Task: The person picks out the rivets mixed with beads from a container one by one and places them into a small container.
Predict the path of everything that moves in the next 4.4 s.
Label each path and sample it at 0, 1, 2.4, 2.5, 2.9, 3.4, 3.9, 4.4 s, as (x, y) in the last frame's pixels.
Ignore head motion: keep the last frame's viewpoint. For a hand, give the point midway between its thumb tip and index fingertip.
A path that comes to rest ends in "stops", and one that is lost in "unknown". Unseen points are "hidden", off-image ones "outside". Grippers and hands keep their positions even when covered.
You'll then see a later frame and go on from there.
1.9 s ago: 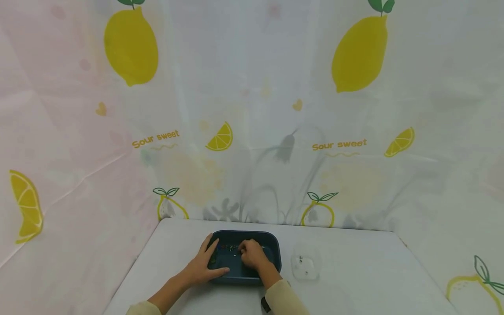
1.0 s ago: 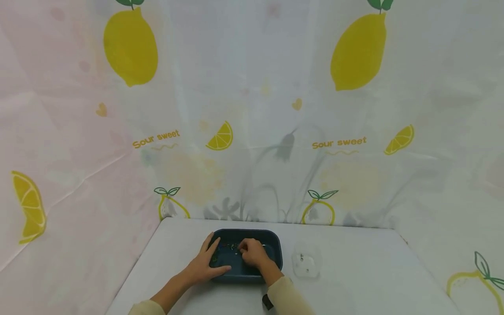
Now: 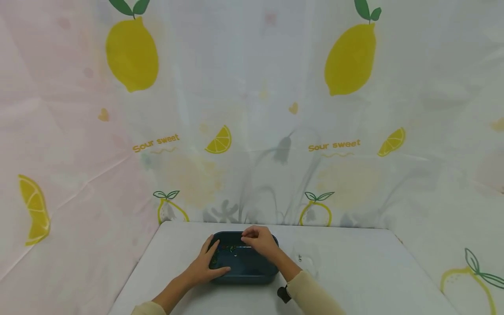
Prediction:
small metal rivet: (242, 237) (255, 238) (284, 241) (285, 241) (292, 243) (298, 246) (301, 248) (304, 249)
right hand: (237, 239) (252, 239) (281, 244) (281, 243) (289, 245) (295, 248) (298, 250) (301, 250)

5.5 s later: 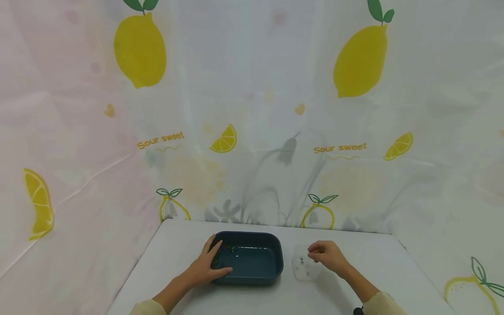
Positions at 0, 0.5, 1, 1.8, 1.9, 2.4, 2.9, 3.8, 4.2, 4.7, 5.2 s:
right hand: (304, 255) (304, 255) (301, 230) (288, 228) (293, 229) (314, 236) (288, 237) (242, 249) (238, 251) (234, 251) (231, 254)

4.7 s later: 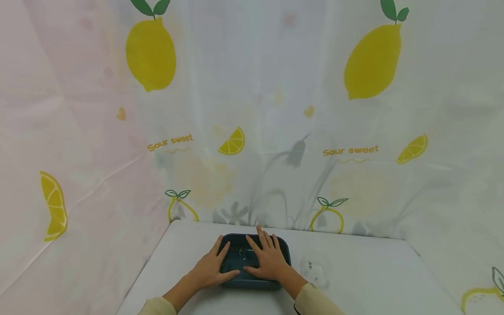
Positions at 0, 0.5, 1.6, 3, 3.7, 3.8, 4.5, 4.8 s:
small metal rivet: hidden hidden hidden (246, 260) (244, 257) (243, 255) (262, 239) (272, 237)
right hand: (241, 253) (239, 256) (239, 261) (241, 262) (239, 259) (239, 258) (258, 242) (269, 239)

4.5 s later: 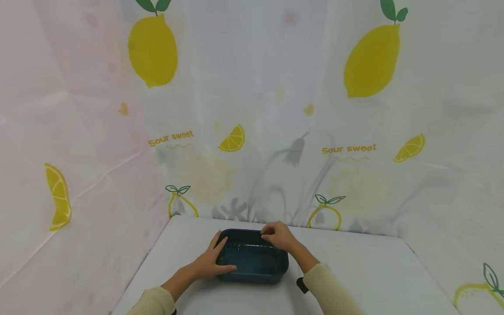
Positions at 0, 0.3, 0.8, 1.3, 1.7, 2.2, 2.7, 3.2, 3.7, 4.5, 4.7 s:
small metal rivet: (261, 234) (270, 232) (290, 232) (308, 234) (316, 240) (319, 247) (317, 255) (315, 257) hidden hidden hidden
right hand: (257, 237) (267, 234) (287, 234) (304, 237) (313, 242) (316, 248) (314, 256) (312, 257) (315, 240) (292, 230) (289, 230)

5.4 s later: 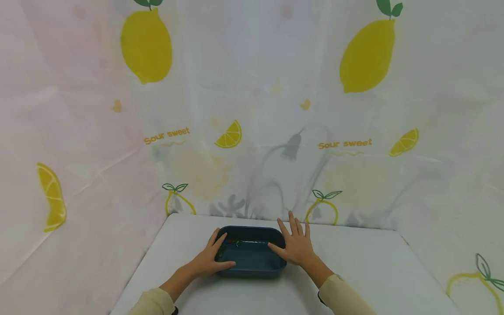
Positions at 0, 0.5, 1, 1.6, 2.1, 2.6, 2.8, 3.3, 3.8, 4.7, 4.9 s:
small metal rivet: hidden hidden hidden hidden hidden hidden hidden hidden (239, 246) (242, 234) (243, 232)
right hand: (271, 233) (257, 232) (239, 236) (232, 240) (233, 245) (233, 246) (233, 246) (234, 248) (236, 247) (238, 237) (239, 234)

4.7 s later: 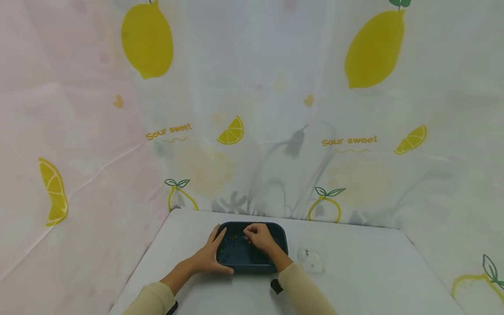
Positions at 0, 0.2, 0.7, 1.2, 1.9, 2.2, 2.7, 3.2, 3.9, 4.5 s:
small metal rivet: (243, 231) (244, 229) (248, 224) (255, 218) (283, 219) (294, 225) (310, 231) (316, 238) (318, 241) hidden
right hand: (240, 234) (241, 231) (244, 226) (250, 221) (279, 222) (291, 228) (306, 233) (314, 240) (315, 243) (305, 232)

